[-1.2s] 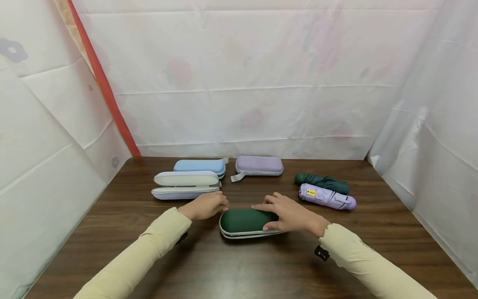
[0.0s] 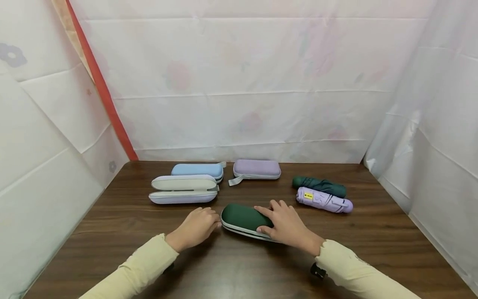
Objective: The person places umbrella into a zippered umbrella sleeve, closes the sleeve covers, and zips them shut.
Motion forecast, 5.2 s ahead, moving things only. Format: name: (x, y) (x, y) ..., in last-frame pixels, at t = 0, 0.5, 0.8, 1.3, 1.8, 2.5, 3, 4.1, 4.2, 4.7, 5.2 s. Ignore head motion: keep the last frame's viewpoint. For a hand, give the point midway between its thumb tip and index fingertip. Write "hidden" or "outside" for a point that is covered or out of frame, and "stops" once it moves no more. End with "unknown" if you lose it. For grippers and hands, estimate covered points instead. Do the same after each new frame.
dark green zippered umbrella case: (253, 223) (254, 224) (256, 225) (255, 230) (251, 239) (250, 233) (249, 230) (252, 223) stops
left hand: (212, 226) (230, 233) (235, 235) (231, 236) (226, 234) (212, 240) (206, 239) (210, 243) (214, 243) (219, 245) (214, 236)
right hand: (249, 220) (248, 220) (248, 215) (244, 222) (247, 232) (253, 224) (257, 222) (256, 221) (256, 221) (255, 221) (263, 221)

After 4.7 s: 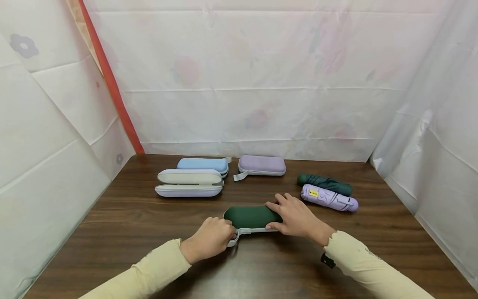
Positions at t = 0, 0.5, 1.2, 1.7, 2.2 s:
dark green zippered umbrella case: (257, 219) (258, 219) (260, 214) (262, 194) (264, 183)
left hand: (223, 239) (218, 230) (225, 214) (228, 192) (231, 182)
right hand: (260, 217) (268, 217) (277, 214) (278, 193) (279, 182)

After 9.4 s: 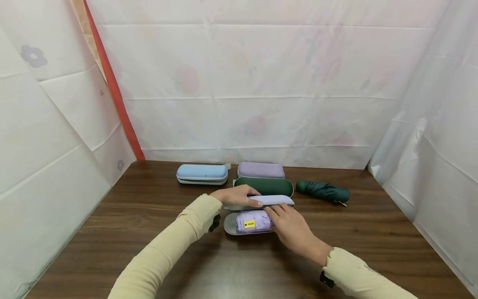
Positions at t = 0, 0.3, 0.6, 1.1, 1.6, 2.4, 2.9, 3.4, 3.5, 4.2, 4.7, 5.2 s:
pale lavender rounded umbrella case: (259, 213) (260, 212) (260, 212) (261, 212) (260, 214) (259, 219) stops
left hand: (256, 201) (257, 201) (258, 201) (258, 202) (259, 209) (256, 222) (253, 212) (238, 209) (236, 209) (231, 211) (214, 216) (213, 221)
right hand: (262, 219) (260, 218) (258, 220) (263, 220) (274, 208) (269, 218) (263, 220) (261, 220) stops

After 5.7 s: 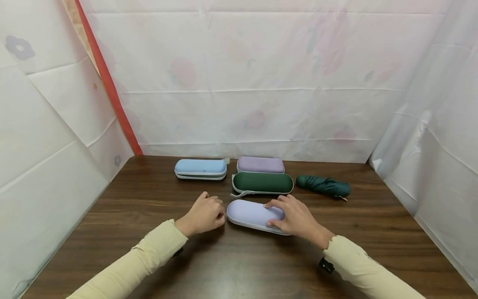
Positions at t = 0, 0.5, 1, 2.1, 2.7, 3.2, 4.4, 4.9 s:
pale lavender rounded umbrella case: (260, 218) (262, 221) (265, 225) (261, 233) (252, 235) (252, 232) (258, 220) (258, 219)
left hand: (213, 219) (222, 218) (233, 222) (232, 227) (227, 229) (223, 227) (213, 230) (216, 232)

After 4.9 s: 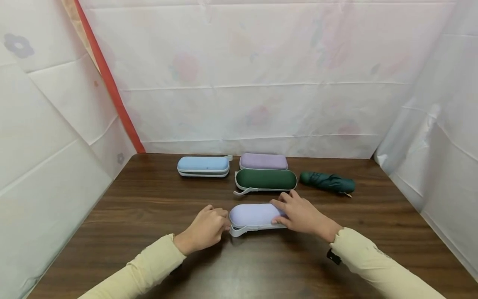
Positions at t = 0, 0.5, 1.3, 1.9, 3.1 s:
pale lavender rounded umbrella case: (261, 217) (262, 217) (265, 217) (269, 208) (269, 203)
left hand: (220, 231) (231, 234) (230, 217) (235, 208) (196, 164)
right hand: (266, 214) (265, 214) (282, 215) (286, 206) (321, 183)

